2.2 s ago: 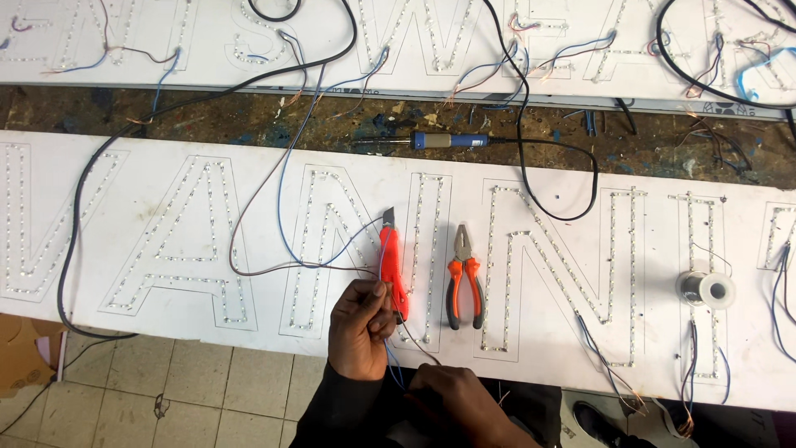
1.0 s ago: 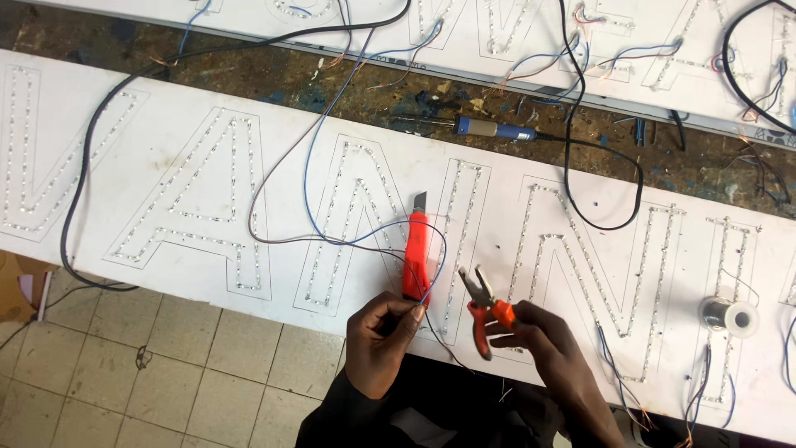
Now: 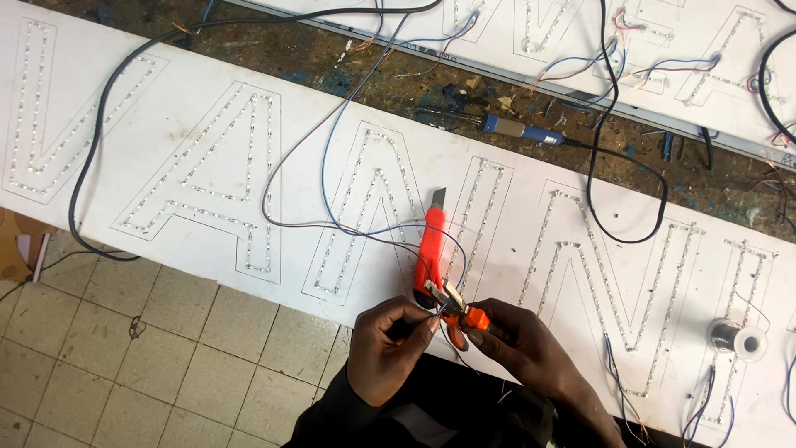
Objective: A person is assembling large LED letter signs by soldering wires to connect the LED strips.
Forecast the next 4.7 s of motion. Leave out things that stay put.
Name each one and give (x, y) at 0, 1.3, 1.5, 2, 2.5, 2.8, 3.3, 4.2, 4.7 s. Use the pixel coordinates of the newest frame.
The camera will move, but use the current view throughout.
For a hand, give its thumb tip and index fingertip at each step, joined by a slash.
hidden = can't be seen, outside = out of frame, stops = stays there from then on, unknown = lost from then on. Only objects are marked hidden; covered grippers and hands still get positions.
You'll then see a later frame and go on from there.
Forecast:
orange-handled pliers: (459, 314) (464, 321) (453, 318) (503, 299) (496, 311) (531, 329) (509, 334) (472, 353) (471, 372)
long blue wire: (333, 221) (333, 220) (333, 219) (393, 204) stops
short blue and brown wire pieces: hidden hidden hidden (369, 313) (376, 247) (362, 221) (255, 172) (413, 348) (425, 351)
left hand: (437, 320)/(433, 332) (443, 323)/(435, 338) (439, 329)/(432, 343) (384, 325)/(389, 342) (382, 249)/(384, 249) (364, 224)/(363, 223) (273, 187)/(275, 187) (414, 321)/(418, 319) (424, 326)/(424, 325)
right hand: (468, 333)/(461, 335) (440, 344)/(459, 353) (433, 338)/(448, 350) (481, 297)/(488, 319) (481, 320)/(463, 328) (512, 338)/(495, 346) (494, 343)/(478, 344) (459, 364)/(445, 376) (456, 378)/(461, 390)

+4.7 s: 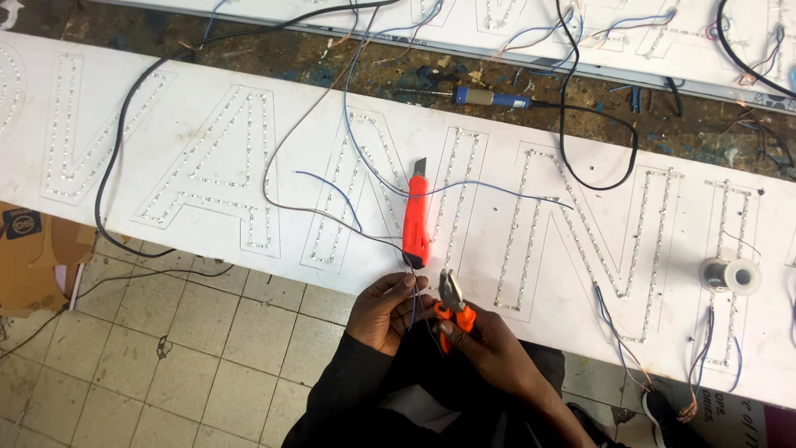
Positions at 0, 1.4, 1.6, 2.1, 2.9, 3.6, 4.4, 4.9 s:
orange-handled pliers: (453, 311) (483, 237) (483, 237) (483, 237) (483, 237) (483, 237) (473, 240) (408, 253)
long brown wire: (264, 189) (268, 181) (265, 181) (268, 181) (266, 193) (265, 190) (279, 184) (287, 192)
short blue and brown wire pieces: (414, 305) (395, 270) (423, 266) (408, 251) (418, 281) (402, 293) (358, 259) (363, 261)
left hand: (412, 281)/(412, 281) (362, 224)/(376, 214) (402, 252)/(425, 246) (428, 272)/(439, 264) (388, 226)/(401, 219) (390, 237)/(400, 227) (373, 242)/(379, 241) (377, 248)/(380, 253)
right hand: (442, 322)/(449, 335) (437, 307)/(433, 337) (440, 295)/(436, 327) (460, 292)/(446, 297) (455, 345)/(468, 355) (431, 352)/(444, 353) (492, 260)/(492, 259) (429, 258)/(421, 271)

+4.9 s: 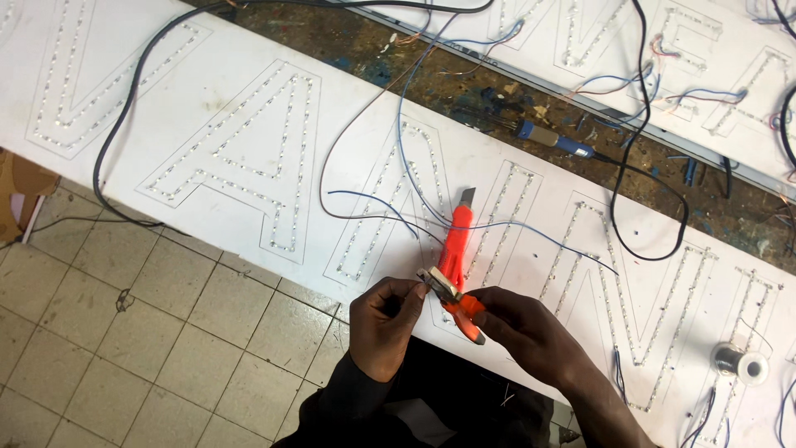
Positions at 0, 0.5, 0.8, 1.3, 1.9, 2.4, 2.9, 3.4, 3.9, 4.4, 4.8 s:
orange-handled pliers: (458, 302) (449, 297) (448, 295) (452, 298) (443, 294) (625, 198) (401, 256) (483, 362) (596, 315) stops
long brown wire: (321, 195) (322, 196) (321, 198) (319, 197) (334, 189) (431, 202) (535, 215) stops
short blue and brown wire pieces: (404, 299) hidden hidden hidden hidden hidden hidden (432, 301) (524, 350) (585, 357) (640, 421)
left hand: (423, 288)/(423, 293) (423, 288)/(419, 303) (422, 287)/(420, 303) (426, 287)/(425, 298) (422, 285)/(417, 302) (398, 317)/(398, 312) (397, 302)/(403, 300) (438, 266)/(460, 272) (526, 315)/(532, 311) (578, 315)/(576, 317) (629, 382)/(623, 382)
right hand: (478, 311)/(463, 319) (467, 310)/(459, 316) (459, 313)/(463, 321) (451, 328)/(467, 309) (440, 309)/(446, 307) (571, 221)/(578, 227) (420, 286)/(385, 249) (489, 403)/(463, 384) (598, 340)/(628, 317) (588, 409)/(561, 416) outside

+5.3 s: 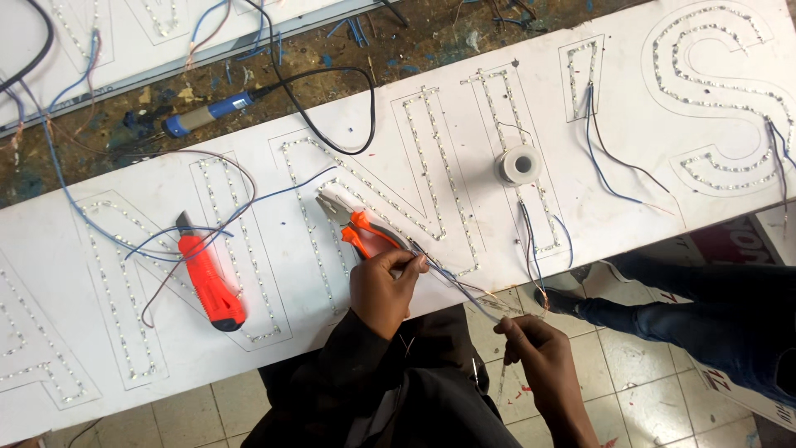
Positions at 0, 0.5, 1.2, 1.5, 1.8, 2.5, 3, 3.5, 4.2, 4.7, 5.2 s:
orange-handled pliers: (357, 228) (357, 228) (346, 226) (340, 324) (316, 354) (304, 404) (314, 391) (320, 402) (316, 397) (322, 397) (320, 405)
short blue and brown wire pieces: (460, 289) (352, 310) (220, 312) (245, 326) (258, 344) (291, 390) (238, 408) (263, 418) (278, 419) stops
left hand: (424, 259)/(420, 266) (339, 288)/(359, 282) (212, 302)/(226, 301) (238, 312)/(254, 314) (278, 348)/(291, 352) (284, 399)/(294, 396) (237, 415)/(240, 420) (274, 409)/(278, 409) (293, 404)/(288, 414) (291, 401)/(285, 408) (289, 406)/(281, 418)
right hand: (506, 321)/(497, 333) (391, 366)/(407, 366) (351, 254)/(356, 242) (345, 328)/(332, 335) (334, 359)/(336, 370) (299, 443)/(295, 413) (301, 405)/(295, 383) (305, 417)/(302, 412) (304, 409)/(306, 402) (314, 409)/(310, 393) (307, 407)/(310, 396)

